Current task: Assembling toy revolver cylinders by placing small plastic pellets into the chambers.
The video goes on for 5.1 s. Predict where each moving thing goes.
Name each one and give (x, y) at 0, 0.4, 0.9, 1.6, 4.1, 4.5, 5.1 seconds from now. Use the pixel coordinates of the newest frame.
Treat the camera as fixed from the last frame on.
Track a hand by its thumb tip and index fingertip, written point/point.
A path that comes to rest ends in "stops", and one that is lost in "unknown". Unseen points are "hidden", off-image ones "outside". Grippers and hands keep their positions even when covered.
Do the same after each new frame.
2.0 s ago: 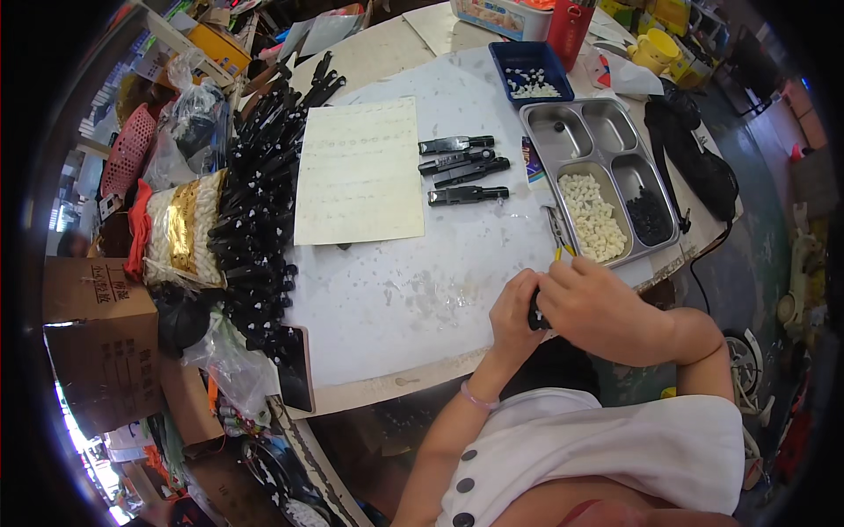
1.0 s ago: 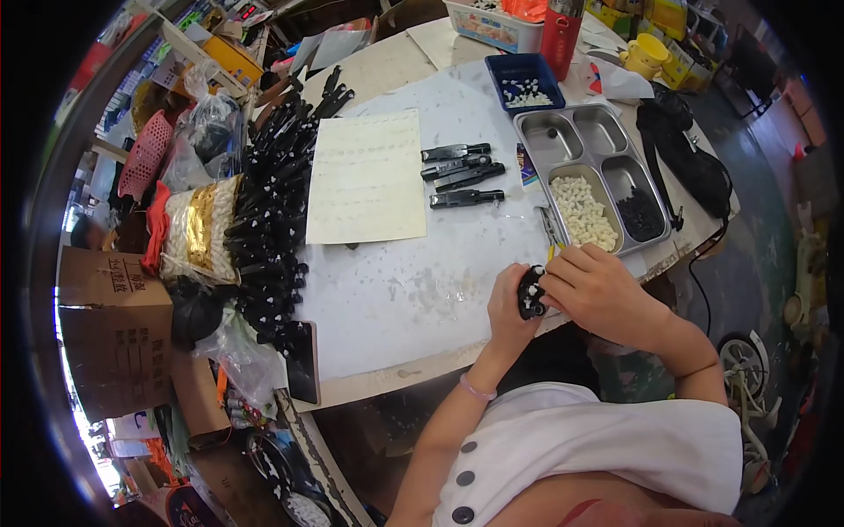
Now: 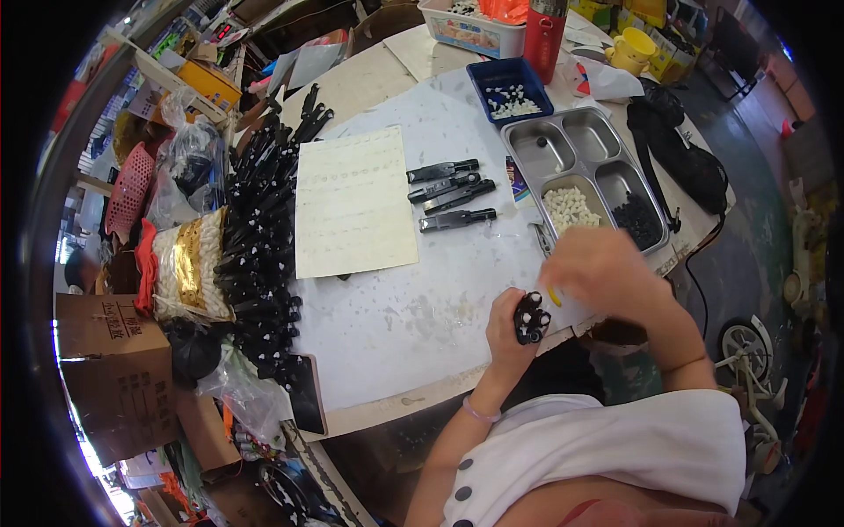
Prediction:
cream paper sheet with writing: (353, 204) (353, 204) (353, 204) (353, 204) (350, 195) (380, 90) (477, 88)
left hand: (542, 312)/(522, 291) (545, 310)/(523, 290) (548, 311)/(525, 287) (549, 309)/(527, 286) (318, 242)/(295, 221) (350, 166)/(332, 141) (377, 217)/(373, 190)
right hand: (562, 284)/(562, 276) (581, 245)/(588, 234) (584, 306)/(579, 295) (549, 340)/(546, 328) unknown

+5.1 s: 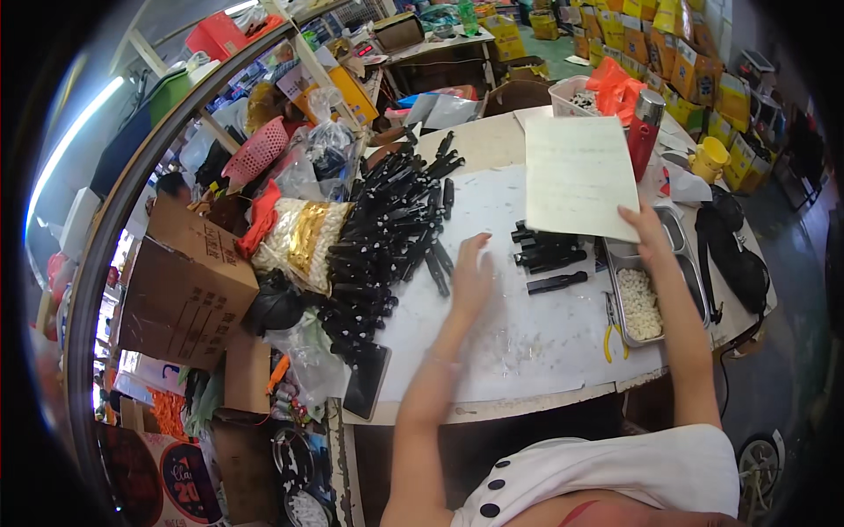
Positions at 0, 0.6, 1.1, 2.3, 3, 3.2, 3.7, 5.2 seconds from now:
cream paper sheet with writing: (579, 177) (572, 185) (585, 115) (606, 86) (715, 140) (685, 136) (689, 144) (676, 155)
bunch of black toy revolver parts: (439, 266) (449, 267) (444, 269) (463, 344) (469, 346) (463, 350) (463, 351) (500, 347)
left hand: (483, 258)/(486, 236) (439, 278)/(452, 259) (453, 266)/(447, 262) (474, 340)/(458, 328) (479, 342)/(464, 330) (473, 346)/(457, 335) (474, 348)/(457, 336) (511, 348)/(497, 333)
right hand: (619, 205)/(623, 188) (605, 180)/(602, 178) (614, 132)/(620, 124) (652, 138)/(633, 113) (740, 169)/(734, 146) (714, 154)/(704, 136) (721, 161)/(715, 150) (809, 332)/(800, 324)

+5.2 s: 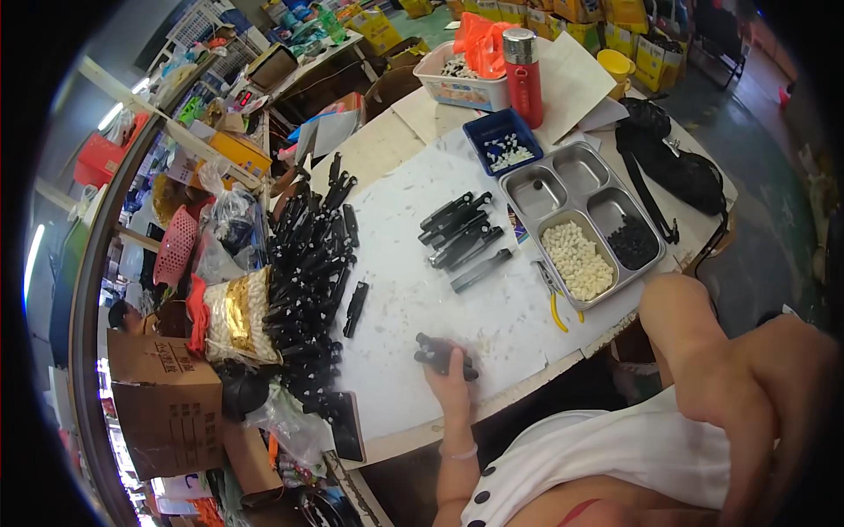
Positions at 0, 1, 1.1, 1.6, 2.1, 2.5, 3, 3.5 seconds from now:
bunch of black toy revolver parts: (444, 357) (354, 299) (358, 301) (383, 290) (357, 268) (387, 305) (474, 356) (476, 369)
left hand: (460, 350)/(441, 340) (355, 314)/(338, 299) (361, 320)/(348, 307) (375, 301)/(371, 280) (353, 276)/(344, 267) (404, 314)/(375, 294) (501, 357)/(453, 336) (499, 354)/(476, 348)
right hand: (799, 310)/(782, 318) (783, 407)/(793, 399) (780, 414)/(791, 402) (764, 411)/(785, 365) (752, 461)/(795, 403) (775, 416)/(807, 346) (474, 385)/(467, 330) (589, 271)/(588, 257)

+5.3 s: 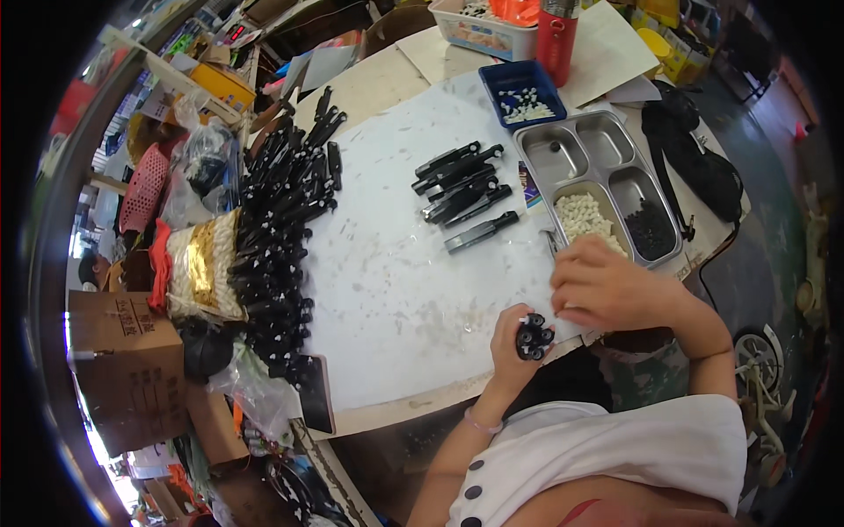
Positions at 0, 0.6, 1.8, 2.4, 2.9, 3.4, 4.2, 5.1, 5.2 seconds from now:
right hand: (570, 303)/(570, 291) (567, 329)/(548, 319) (565, 304)/(546, 319) (649, 226)/(651, 218) (634, 223)/(637, 217) (615, 262)/(618, 249) (582, 333)/(564, 328) (576, 314)/(560, 332) (577, 318)/(561, 334)

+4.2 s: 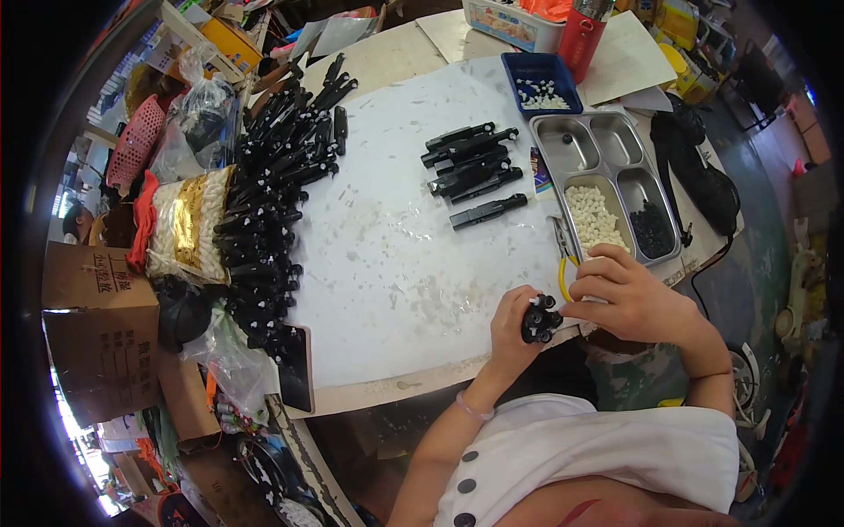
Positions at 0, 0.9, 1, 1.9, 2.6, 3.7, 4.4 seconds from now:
right hand: (588, 318)/(572, 311) (584, 299)/(569, 314) (584, 302)/(569, 316) (596, 292)/(587, 289) (643, 233)/(647, 229) (557, 320)/(542, 301) (557, 328)/(543, 319)

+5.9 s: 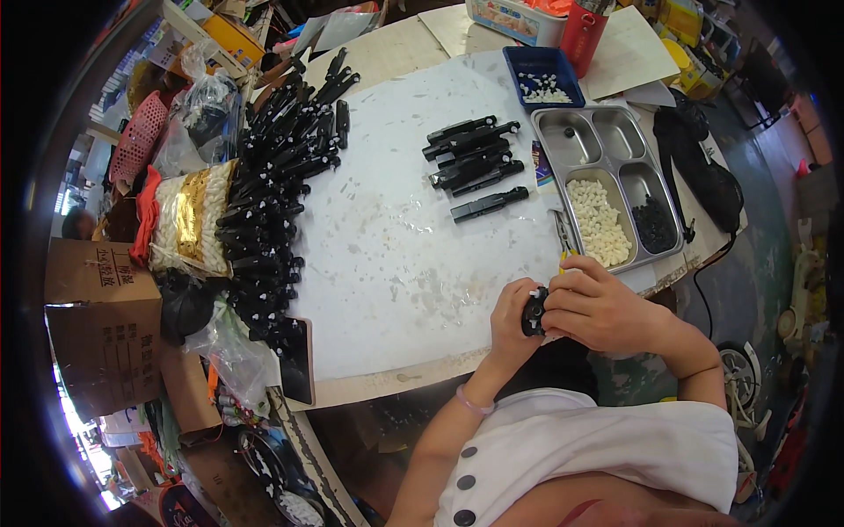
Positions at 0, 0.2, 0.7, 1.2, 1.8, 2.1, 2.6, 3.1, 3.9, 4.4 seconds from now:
bunch of black toy revolver parts: (534, 312) (533, 313) (539, 312) (536, 313) (536, 312) (541, 313) (538, 313) (542, 313) (440, 336) (393, 284)
left hand: (561, 320)/(535, 283) (559, 321)/(534, 284) (554, 321)/(536, 284) (556, 316)/(536, 283) (561, 319)/(536, 282) (551, 319)/(535, 283) (553, 320)/(534, 283) (555, 320)/(538, 284) (469, 318)/(444, 292) (406, 284)/(407, 277)
right hand: (553, 334)/(549, 320) (559, 335)/(553, 324) (564, 335)/(558, 330) (558, 325)/(549, 314) (554, 331)/(546, 315) (566, 342)/(561, 328) (558, 342)/(559, 332) (564, 346)/(565, 329) (529, 349)/(521, 327) (523, 348)/(517, 327)

